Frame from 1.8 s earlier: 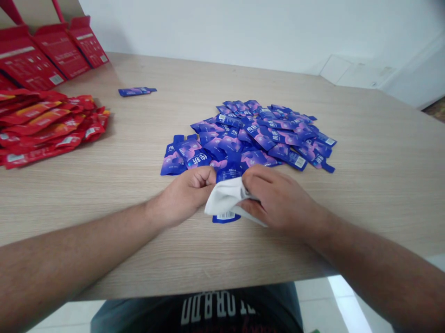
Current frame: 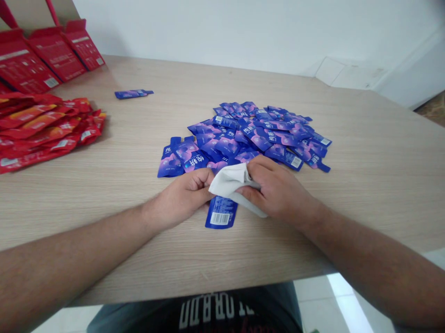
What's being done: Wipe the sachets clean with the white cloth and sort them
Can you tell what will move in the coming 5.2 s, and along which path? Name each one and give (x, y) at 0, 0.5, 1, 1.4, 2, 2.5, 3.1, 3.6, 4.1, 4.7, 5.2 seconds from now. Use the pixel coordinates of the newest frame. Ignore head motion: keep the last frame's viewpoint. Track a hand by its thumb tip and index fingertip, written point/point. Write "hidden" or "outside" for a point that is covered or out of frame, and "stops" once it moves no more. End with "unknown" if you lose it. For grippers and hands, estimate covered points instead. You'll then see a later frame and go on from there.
white cloth: (233, 184) (224, 197) (222, 203) (222, 203) (224, 199) (224, 199) (232, 187) (217, 214) (213, 228) (208, 234) (227, 196)
blue and purple sachet: (224, 200) (223, 195) (224, 193) (224, 194) (224, 193) (223, 193) (224, 199) (224, 187) (223, 187) (225, 185) (220, 177)
left hand: (223, 191)/(212, 195) (224, 190)/(212, 194) (223, 188)/(211, 193) (222, 188)/(211, 193) (222, 189)/(211, 192) (223, 187)/(212, 192) (223, 187)/(212, 192) (221, 183)/(212, 189) (220, 181)/(209, 189) (220, 183)/(212, 189) (215, 177)/(205, 181)
right hand: (235, 194)/(242, 188) (234, 200)/(239, 192) (233, 205)/(238, 197) (234, 202)/(239, 195) (233, 202)/(240, 196) (234, 204)/(241, 197) (237, 198)/(242, 192) (233, 209)/(231, 207) (232, 215)/(224, 213) (227, 221)/(223, 220) (237, 199)/(238, 193)

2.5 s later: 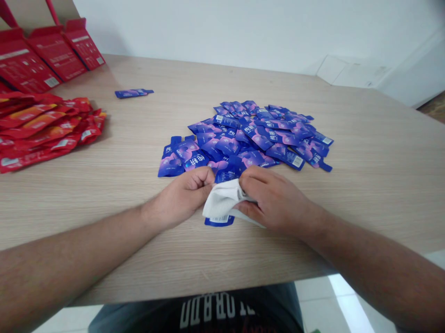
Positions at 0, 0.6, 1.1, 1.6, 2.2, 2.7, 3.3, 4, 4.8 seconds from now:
white cloth: (225, 199) (232, 186) (217, 214) (213, 228) (208, 234) (227, 196) (223, 214) (215, 220) (216, 213)
blue and purple sachet: (223, 192) (224, 199) (224, 186) (223, 187) (225, 185) (220, 177) (219, 180) (223, 183) (226, 184)
left hand: (223, 187)/(212, 192) (223, 187)/(212, 192) (222, 182)/(212, 188) (220, 181)/(209, 189) (220, 182)/(212, 189) (215, 176)/(205, 181) (216, 174)/(204, 178) (220, 180)/(209, 187) (223, 186)/(214, 192)
right hand: (235, 204)/(241, 197) (237, 198)/(242, 192) (233, 209)/(231, 207) (232, 215)/(224, 213) (227, 221)/(223, 220) (237, 199)/(238, 193) (237, 205)/(240, 202) (234, 210)/(235, 206) (230, 212)/(223, 209)

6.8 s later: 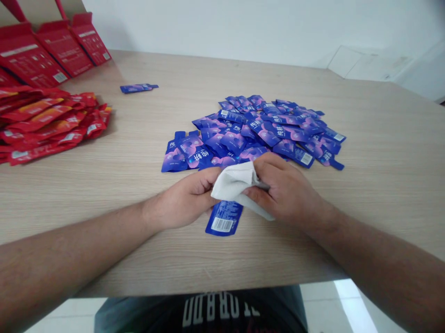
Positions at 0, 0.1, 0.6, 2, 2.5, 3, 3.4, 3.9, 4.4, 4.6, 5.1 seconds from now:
white cloth: (236, 184) (248, 167) (233, 189) (244, 180) (241, 184) (241, 185) (241, 183) (242, 178) (243, 200) (242, 206) (250, 187)
blue and purple sachet: (227, 205) (229, 199) (226, 206) (141, 76) (144, 97) (146, 91) (142, 91) stops
blue and purple sachet: (175, 154) (175, 154) (175, 154) (175, 154) (175, 154) (175, 154) (175, 154) (170, 158) (168, 163) (213, 188) (229, 175)
left hand: (231, 196)/(225, 196) (229, 191)/(221, 196) (230, 194)/(220, 195) (138, 79)/(138, 83) (141, 112)/(144, 112) (158, 110)/(154, 103) (169, 124)/(170, 120) (174, 135)/(167, 138) (171, 133)/(164, 135) (217, 149)/(211, 153) (226, 159)/(218, 163)
right hand: (244, 183)/(248, 175) (246, 176)/(251, 169) (242, 188)/(247, 181) (247, 178)/(254, 180) (245, 181)/(250, 183) (246, 182)/(250, 184) (245, 181)/(251, 181) (246, 177)/(252, 176) (241, 198)/(238, 190) (239, 208)/(236, 199) (241, 181)/(238, 169)

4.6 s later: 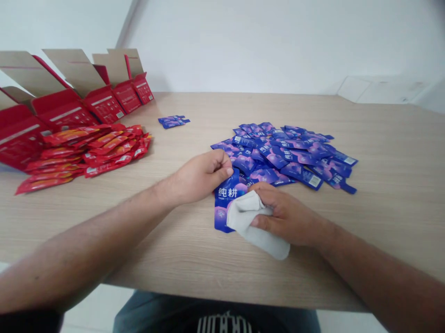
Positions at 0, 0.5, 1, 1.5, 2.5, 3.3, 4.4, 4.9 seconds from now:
white cloth: (252, 220) (259, 204) (269, 183) (251, 195) (241, 211) (253, 192) (249, 199) (239, 236)
blue and purple sachet: (227, 201) (240, 192) (243, 203) (241, 209) (235, 210) (243, 209) (241, 206) (240, 202)
left hand: (232, 171)/(227, 174) (238, 178)/(232, 182) (242, 190)/(233, 193) (243, 193)/(235, 195) (244, 192)/(236, 194) (245, 189)/(236, 195) (241, 187)/(233, 192) (241, 186)/(232, 191)
right hand: (249, 222)/(247, 214) (252, 198)/(249, 188) (266, 186)/(268, 179) (256, 205)/(259, 202) (254, 207)/(257, 204) (255, 201)/(261, 197) (252, 212)/(256, 207) (253, 222)/(252, 219)

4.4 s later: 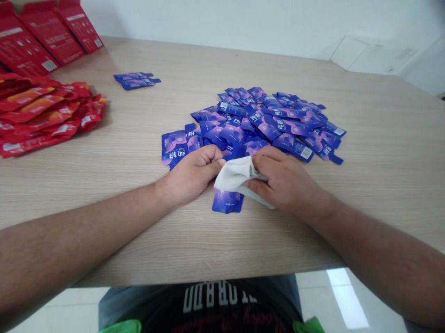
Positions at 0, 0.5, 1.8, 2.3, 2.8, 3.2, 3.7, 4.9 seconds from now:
white cloth: (238, 176) (227, 216) (240, 176) (229, 207) (241, 175) (242, 170) (233, 186) (243, 168)
right hand: (242, 189)/(246, 184) (243, 200)/(241, 197) (245, 188)/(250, 184) (245, 196)/(246, 193) (245, 184)/(251, 179) (245, 180)/(253, 176) (244, 185)/(250, 181) (245, 177)/(253, 173)

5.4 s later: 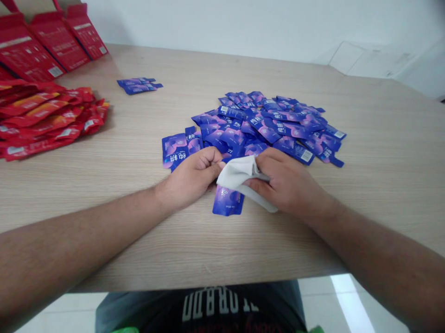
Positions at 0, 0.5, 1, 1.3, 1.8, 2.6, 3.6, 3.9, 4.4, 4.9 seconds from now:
white cloth: (241, 175) (243, 171) (241, 174) (242, 173) (246, 167) (229, 201) (232, 186) (235, 184) (239, 178) (246, 165)
right hand: (245, 180)/(253, 176) (245, 178)/(254, 174) (244, 181)/(253, 176) (245, 178)/(254, 173) (246, 175)/(253, 169) (243, 198)/(245, 195) (240, 199)/(241, 191) (243, 192)/(245, 185) (245, 182)/(249, 175) (247, 172)/(252, 165)

